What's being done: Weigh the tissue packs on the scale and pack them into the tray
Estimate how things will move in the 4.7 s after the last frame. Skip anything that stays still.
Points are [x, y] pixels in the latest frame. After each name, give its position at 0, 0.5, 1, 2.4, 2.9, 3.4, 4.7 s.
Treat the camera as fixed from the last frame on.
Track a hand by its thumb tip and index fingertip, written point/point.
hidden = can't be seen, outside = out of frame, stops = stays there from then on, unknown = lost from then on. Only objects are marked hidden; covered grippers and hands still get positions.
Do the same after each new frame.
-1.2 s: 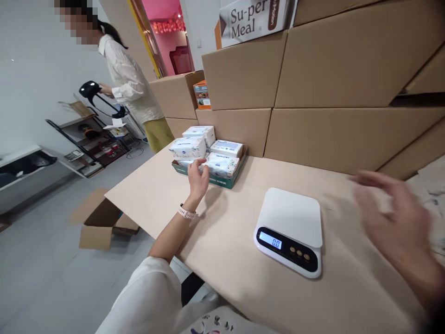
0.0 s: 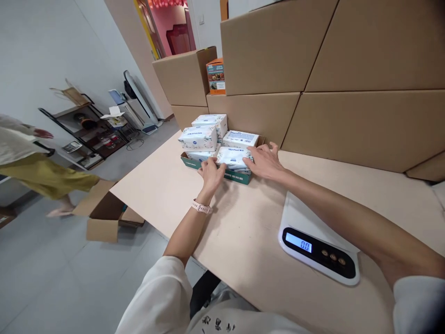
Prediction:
floral Manhua tissue pack: [234, 159] [235, 158] [237, 157] [338, 201] [333, 204] stops
left hand: [222, 164]/[219, 160] [227, 165]/[221, 152] [226, 166]/[225, 159] [315, 217]/[292, 197] [275, 192]/[272, 192] [274, 197]/[273, 193] [274, 198]/[274, 195]
right hand: [245, 158]/[247, 151] [247, 151]/[245, 141] unknown

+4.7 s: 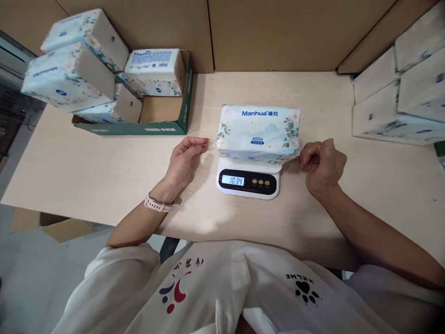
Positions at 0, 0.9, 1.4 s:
left hand: [204, 146]/[203, 142] [203, 146]/[203, 142] [208, 146]/[213, 135]
right hand: [329, 136]/[303, 166] [328, 137]/[303, 166] [308, 146]/[292, 136]

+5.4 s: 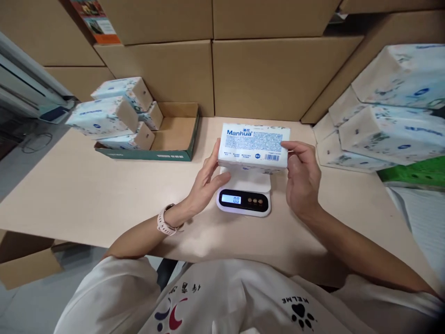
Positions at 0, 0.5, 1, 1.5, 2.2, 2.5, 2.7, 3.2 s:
floral Manhua tissue pack: [254, 148] [250, 159] stops
left hand: [229, 175]/[226, 139] [224, 169]/[221, 148] [205, 163]/[208, 159] [206, 163]/[210, 162] [207, 163]/[209, 171] [206, 163]/[209, 170] [206, 163]/[210, 169] [206, 162]/[213, 167]
right hand: [290, 157]/[279, 146] [292, 164]/[283, 155] [300, 167]/[286, 162] [301, 165]/[287, 162] [302, 166]/[286, 175] [306, 170]/[283, 184] stops

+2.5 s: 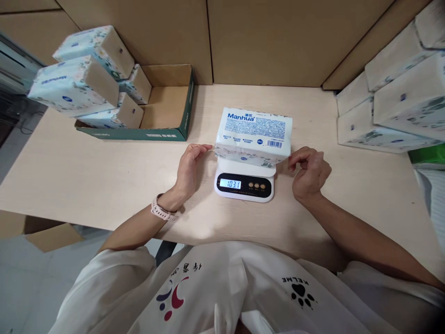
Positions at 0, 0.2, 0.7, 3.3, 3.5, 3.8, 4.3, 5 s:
floral Manhua tissue pack: [73, 86] [73, 86] [73, 86] [79, 96] [74, 87] outside [255, 134] [254, 138]
left hand: [199, 144]/[204, 152] [199, 144]/[205, 151] [198, 143]/[208, 148] outside/[44, 80] outside/[25, 57] outside [218, 158]/[215, 119] [190, 141]/[192, 135]

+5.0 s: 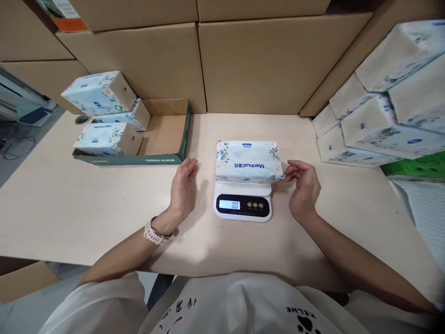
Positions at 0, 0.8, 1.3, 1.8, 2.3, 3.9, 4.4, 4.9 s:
floral Manhua tissue pack: [108, 139] [108, 139] [108, 139] [108, 139] [108, 139] [108, 139] [121, 140] [172, 147]
left hand: [189, 165]/[190, 159] [191, 166]/[192, 160] [193, 167]/[192, 160] [193, 167]/[192, 159] [193, 166]/[193, 159] [67, 114]/[77, 116] [98, 134]/[100, 140] unknown
right hand: [308, 168]/[289, 163] [312, 170]/[285, 169] [311, 171]/[284, 170] [312, 174]/[283, 174] [309, 174]/[281, 175] [244, 111]/[237, 104] unknown

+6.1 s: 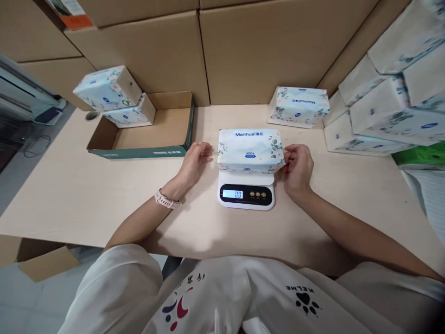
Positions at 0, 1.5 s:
left hand: [208, 143]/[207, 147] [213, 155]/[212, 150]

